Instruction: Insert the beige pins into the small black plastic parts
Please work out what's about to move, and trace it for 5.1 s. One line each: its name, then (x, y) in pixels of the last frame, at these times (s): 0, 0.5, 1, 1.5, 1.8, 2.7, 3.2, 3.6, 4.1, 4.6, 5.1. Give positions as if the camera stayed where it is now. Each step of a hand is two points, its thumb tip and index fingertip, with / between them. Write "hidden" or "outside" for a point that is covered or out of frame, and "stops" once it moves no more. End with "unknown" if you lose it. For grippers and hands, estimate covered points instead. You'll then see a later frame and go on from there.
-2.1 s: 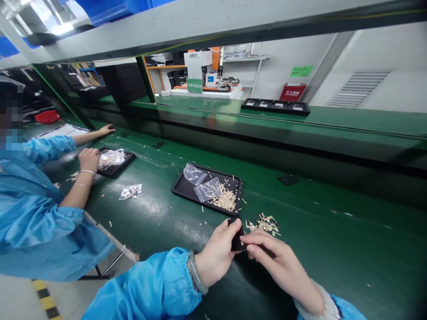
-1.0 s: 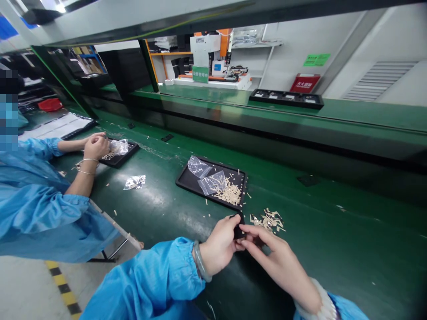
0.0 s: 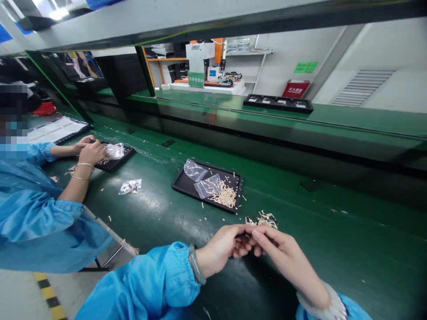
small black plastic part: (247, 231) (270, 168) stops
small beige pin: hidden hidden hidden hidden hidden (238, 210) (233, 201) (233, 201) (233, 204) (241, 196) (238, 196)
left hand: (246, 228)/(254, 235) (241, 217)/(242, 206) (240, 226)/(242, 233) (240, 242)/(235, 241) (241, 247)/(238, 242) (239, 212)/(237, 211) (234, 203)/(234, 209) (233, 204)/(231, 208) (229, 208)/(236, 207) (229, 199)/(228, 202) (228, 198)/(227, 202)
right hand: (252, 233)/(243, 232) (268, 180)/(264, 180) (278, 233)/(271, 227) (259, 247)/(249, 239) (257, 247)/(249, 240) (238, 214)/(236, 211) (238, 205)/(233, 204) (239, 205)/(235, 205) (237, 211)/(231, 207) (245, 198)/(242, 197) (242, 199)/(238, 196)

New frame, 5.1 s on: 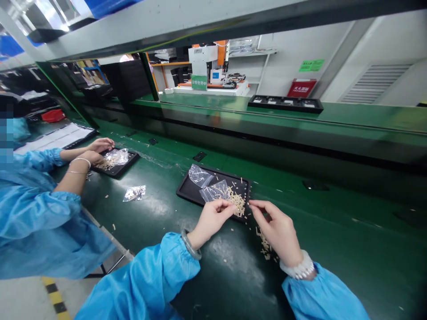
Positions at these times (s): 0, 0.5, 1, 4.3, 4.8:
small beige pin: (248, 204) (241, 213) (242, 215) hidden hidden
left hand: (238, 207)/(236, 210) (240, 214)/(242, 216) (239, 219)/(243, 221) unknown
right hand: (253, 208)/(248, 205) (246, 217)/(243, 215) (246, 219)/(243, 219) unknown

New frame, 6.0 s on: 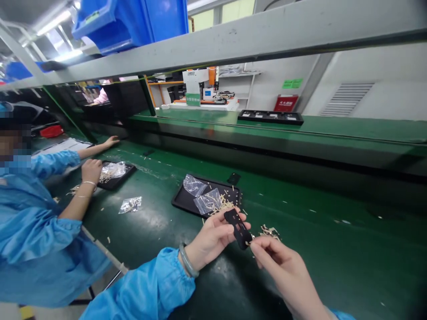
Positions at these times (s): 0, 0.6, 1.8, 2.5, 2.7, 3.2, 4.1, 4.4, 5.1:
small black plastic part: (238, 228) (239, 229) (240, 230) (240, 231) (241, 232) (236, 234) (231, 233) (230, 233) (244, 225)
left hand: (236, 228)/(239, 211) (240, 231)/(239, 211) (241, 232)/(241, 212) (243, 233)/(240, 211) (244, 235)/(240, 211) (247, 235)/(238, 219) (240, 230)/(231, 222) (239, 229)/(233, 226) (249, 241)/(248, 245)
right hand: (252, 243)/(253, 255) (251, 247)/(251, 256) (250, 246)/(252, 257) (250, 246)/(252, 257) (249, 248)/(251, 259) (243, 247)/(249, 264) (244, 248)/(245, 257) (244, 245)/(244, 255) (252, 243)/(252, 252)

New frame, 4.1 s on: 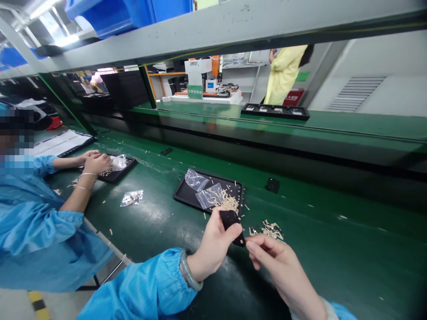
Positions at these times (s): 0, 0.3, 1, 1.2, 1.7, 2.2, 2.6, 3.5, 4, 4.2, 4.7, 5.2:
small black plastic part: (233, 228) (232, 228) (246, 220) (247, 220) (246, 219) (242, 220) (245, 222) (244, 227) (243, 224) (242, 224) (240, 226) (240, 228)
small beige pin: (244, 240) (245, 239) hidden hidden hidden hidden hidden hidden (253, 240) (253, 239) (253, 238) hidden
left hand: (243, 224)/(233, 217) (242, 224)/(236, 220) (252, 236)/(250, 240) (249, 235)/(250, 240) (246, 232)/(246, 242) (243, 234)/(246, 241) (243, 236)/(246, 242) (243, 236)/(248, 243) (249, 233)/(236, 216) (248, 232)/(240, 218) (246, 233)/(238, 224) (246, 236)/(237, 227)
right hand: (246, 242)/(246, 251) (246, 240)/(245, 249) (254, 237)/(254, 246) (253, 237)/(253, 247) (253, 236)/(252, 247) (251, 237)/(251, 247) (251, 235)/(251, 246) (251, 241)/(250, 251) (255, 241)/(254, 252) (255, 239)/(252, 249) (255, 240)/(251, 248) (258, 251)/(252, 246)

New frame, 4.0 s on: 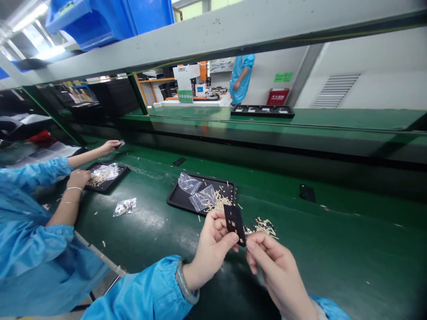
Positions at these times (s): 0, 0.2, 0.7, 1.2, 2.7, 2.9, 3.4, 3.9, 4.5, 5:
small black plastic part: (234, 224) (233, 224) (231, 226) (231, 229) (239, 231) (240, 234) stops
left hand: (240, 233)/(228, 217) (239, 232)/(231, 219) (237, 233)/(230, 224) (237, 236)/(229, 228) (239, 228)/(241, 231) (241, 230)/(240, 233) (240, 234)/(240, 235) (239, 235)/(241, 237) stops
right hand: (247, 240)/(246, 251) (246, 239)/(245, 248) (246, 239)/(244, 248) (250, 250)/(243, 246) (248, 237)/(245, 234) (246, 237)/(246, 243) (245, 237)/(248, 248) (244, 240)/(248, 248) (249, 232)/(244, 242) (246, 232)/(238, 231)

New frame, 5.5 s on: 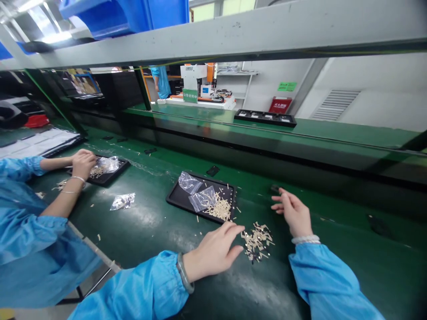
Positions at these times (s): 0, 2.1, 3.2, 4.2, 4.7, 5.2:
left hand: (240, 249)/(246, 228) (250, 236)/(256, 239) (249, 239)/(254, 243) (238, 218)/(239, 215) (223, 209)/(224, 212) (219, 211)/(221, 211)
right hand: (280, 193)/(274, 192) (276, 238)/(266, 232) unknown

